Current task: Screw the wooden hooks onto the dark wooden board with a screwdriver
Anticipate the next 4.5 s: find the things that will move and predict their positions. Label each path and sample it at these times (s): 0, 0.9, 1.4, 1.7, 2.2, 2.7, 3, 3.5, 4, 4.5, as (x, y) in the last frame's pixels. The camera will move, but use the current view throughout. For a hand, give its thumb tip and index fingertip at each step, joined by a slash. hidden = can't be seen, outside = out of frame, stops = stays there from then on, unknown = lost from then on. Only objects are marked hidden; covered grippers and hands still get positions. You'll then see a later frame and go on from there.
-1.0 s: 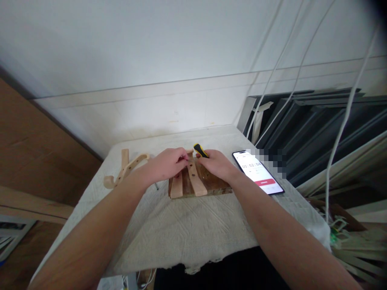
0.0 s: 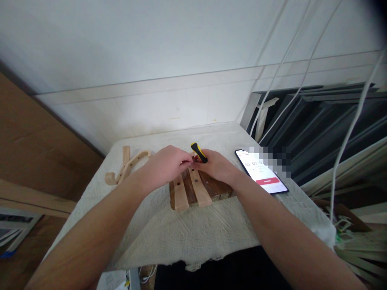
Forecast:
yellow and black screwdriver: (203, 158) (203, 159) (201, 159) (202, 159) (202, 159) (202, 159) (202, 159) (207, 141) (201, 145) (201, 145)
left hand: (190, 164)/(192, 170) (192, 165)/(195, 170) (190, 163)/(194, 168) (190, 163)/(194, 168) (189, 166)/(192, 171) (189, 166)/(192, 171) (189, 166)/(191, 172) (192, 167)/(193, 173) (192, 167)/(185, 174) (192, 168)/(186, 174)
right hand: (192, 164)/(195, 163) (195, 164)/(197, 165) (195, 164)/(194, 161) (194, 165)/(193, 160) (195, 165)/(193, 160) (193, 165)/(194, 161) (193, 165)/(194, 162) (202, 140)/(201, 146) (195, 147)/(193, 147) (195, 148)/(194, 150)

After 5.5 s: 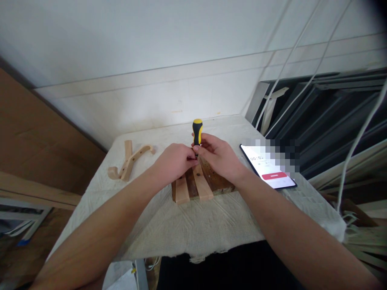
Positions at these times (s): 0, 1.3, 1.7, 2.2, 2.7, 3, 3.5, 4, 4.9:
left hand: (197, 162)/(194, 165) (197, 139)/(195, 131) (201, 143)/(196, 139) (198, 144)/(196, 137) (198, 142)/(197, 139) (193, 144)/(197, 138) (193, 144)/(196, 138) (196, 140)/(196, 139) (196, 141)/(196, 139)

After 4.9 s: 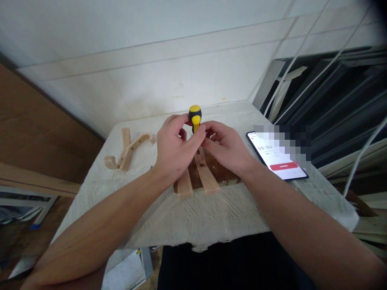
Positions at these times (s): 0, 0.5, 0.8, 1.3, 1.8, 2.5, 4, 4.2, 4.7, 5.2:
left hand: (200, 126)/(199, 123) (201, 126)/(193, 122) (196, 127)/(190, 109) (198, 125)/(198, 125) (201, 127)/(198, 119) (181, 121)/(190, 113) (202, 125)/(192, 120) (197, 124)/(194, 119) (198, 125)/(194, 107) (202, 126)/(200, 118)

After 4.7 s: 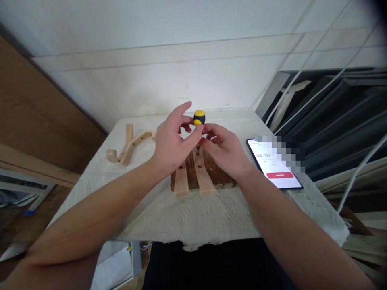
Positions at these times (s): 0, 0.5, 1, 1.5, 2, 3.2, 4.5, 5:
left hand: (200, 127)/(199, 110) (204, 128)/(203, 120) (199, 126)/(203, 122) (200, 125)/(198, 111) (204, 128)/(201, 122) (201, 125)/(198, 119) (205, 128)/(200, 115) (202, 131)/(199, 113)

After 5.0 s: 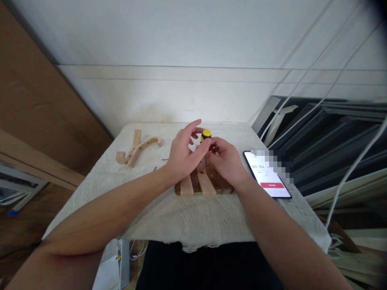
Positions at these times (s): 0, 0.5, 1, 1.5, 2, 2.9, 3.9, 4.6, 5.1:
left hand: (208, 141)/(206, 126) (211, 141)/(204, 135) (207, 137)/(201, 131) (205, 137)/(204, 131) (208, 139)/(203, 139) (206, 137)/(203, 134) (204, 137)/(202, 132) (206, 137)/(202, 135) (204, 137)/(199, 134)

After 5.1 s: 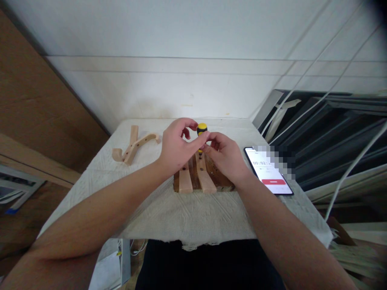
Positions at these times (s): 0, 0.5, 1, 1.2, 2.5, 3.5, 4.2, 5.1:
yellow and black screwdriver: (202, 136) (206, 136) (231, 134) (230, 134) (204, 151) (215, 147) (222, 143) (220, 139)
dark wooden board with two hooks attached: (203, 175) (203, 175) (203, 175) (203, 175) (202, 171) (197, 164) (195, 166) (195, 167)
small metal screw: (201, 158) (200, 159) (200, 159) (200, 159) (194, 159) (189, 152) stops
left hand: (204, 132)/(199, 129) (202, 126)/(199, 122) (174, 116)/(176, 120) (171, 115)/(173, 119) (176, 132)/(184, 144) (172, 129)/(179, 138) (169, 128)/(179, 139) (145, 138)/(148, 139)
right hand: (201, 144)/(200, 140) (201, 145)/(202, 141) (229, 126)/(224, 137) (225, 130)/(222, 140) (203, 155)/(200, 151) (211, 148)/(211, 147) (220, 146)/(219, 146) (216, 143)/(216, 138)

